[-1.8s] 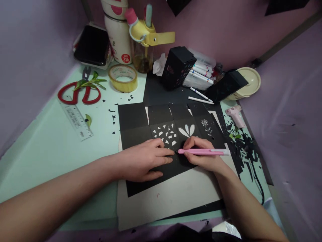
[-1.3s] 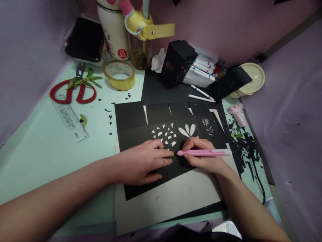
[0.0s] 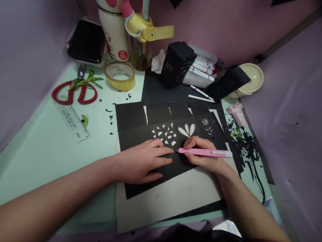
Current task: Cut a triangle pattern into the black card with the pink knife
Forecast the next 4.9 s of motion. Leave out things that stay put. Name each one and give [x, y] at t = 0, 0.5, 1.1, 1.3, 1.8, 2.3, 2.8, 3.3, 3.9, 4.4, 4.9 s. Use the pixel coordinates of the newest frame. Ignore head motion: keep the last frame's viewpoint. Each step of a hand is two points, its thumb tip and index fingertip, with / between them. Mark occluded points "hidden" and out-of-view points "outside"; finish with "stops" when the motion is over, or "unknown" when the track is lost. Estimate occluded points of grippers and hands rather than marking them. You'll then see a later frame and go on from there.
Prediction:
pink craft knife: [205, 153] [205, 153] [202, 154] [205, 151] [191, 157] [254, 137] [250, 141] [221, 148] [197, 148] stops
left hand: [161, 174]/[174, 163] [161, 174]/[174, 163] [161, 174]/[174, 163] [161, 174]/[174, 163] [162, 175]/[174, 162] [162, 175]/[172, 162] [162, 165]/[169, 152] [161, 163]/[167, 152] [160, 161]/[168, 149] [161, 161]/[167, 150] [161, 161]/[166, 151]
right hand: [185, 154]/[189, 154] [184, 153]/[189, 154] [183, 154]/[184, 153] [186, 149]/[182, 143] [179, 149]/[174, 150] [244, 123]/[253, 123] [243, 125]/[243, 119] [200, 141]/[199, 137] [180, 147]/[178, 147] stops

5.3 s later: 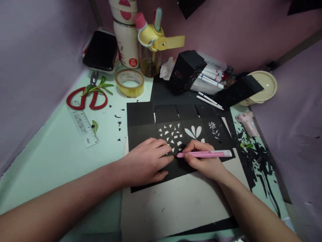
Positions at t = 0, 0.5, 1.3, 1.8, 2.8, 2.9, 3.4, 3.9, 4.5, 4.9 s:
pink craft knife: [204, 155] [206, 154] [204, 156] [205, 155] [205, 157] [205, 157] [206, 157] [208, 154] [214, 158] [209, 162]
right hand: [185, 155]/[186, 158] [187, 154]/[190, 157] [185, 155]/[187, 158] [186, 154]/[189, 158] [186, 155]/[189, 158] [185, 155]/[188, 158] [186, 154]/[190, 158] [188, 152]/[193, 157] [191, 153]/[193, 156] [189, 153]/[188, 157]

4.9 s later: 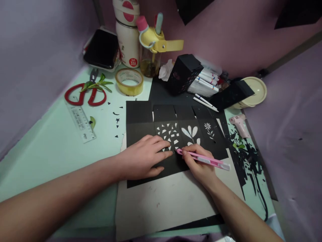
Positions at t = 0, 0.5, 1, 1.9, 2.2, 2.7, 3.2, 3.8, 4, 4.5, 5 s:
pink craft knife: [202, 159] [202, 160] [201, 160] [199, 174] [199, 175] [199, 172] [196, 176] [198, 177] [196, 176] [197, 175] [200, 175]
right hand: [184, 151]/[183, 155] [183, 151]/[182, 154] [183, 152]/[182, 154] [181, 156]/[182, 163] [181, 156]/[182, 164] [180, 157]/[180, 161] [179, 157]/[179, 162] [180, 157]/[182, 165] [179, 157]/[181, 163] [179, 157]/[181, 163] [182, 156]/[183, 164]

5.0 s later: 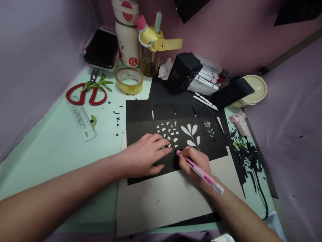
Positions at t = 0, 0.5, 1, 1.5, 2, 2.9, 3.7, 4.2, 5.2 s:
pink craft knife: [200, 172] [197, 172] [195, 172] [192, 176] [192, 181] [192, 178] [194, 177] [202, 166] [200, 157]
right hand: [181, 154]/[182, 161] [178, 156]/[178, 159] [176, 156]/[177, 159] [175, 157]/[175, 160] [177, 160]/[178, 169] [175, 157]/[175, 164] [176, 157]/[176, 163] [182, 153]/[182, 151] [181, 153]/[184, 157]

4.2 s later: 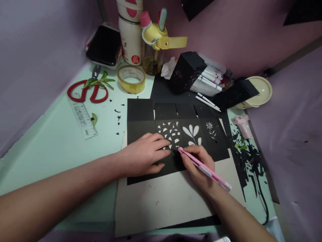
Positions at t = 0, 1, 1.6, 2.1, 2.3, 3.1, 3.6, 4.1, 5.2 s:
pink craft knife: [204, 168] [201, 159] [201, 157] [200, 150] stops

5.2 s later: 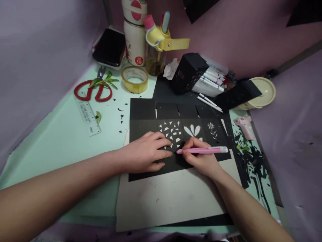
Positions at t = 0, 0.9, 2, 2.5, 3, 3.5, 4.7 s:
pink craft knife: [202, 151] [204, 152] [204, 158] [203, 158] [202, 155] [186, 154] [285, 143]
right hand: [183, 151]/[187, 154] [184, 151]/[189, 154] [184, 154]/[188, 156] [183, 155]/[186, 156] [186, 147]/[184, 142] [177, 150]/[174, 150] [273, 137]/[284, 131]

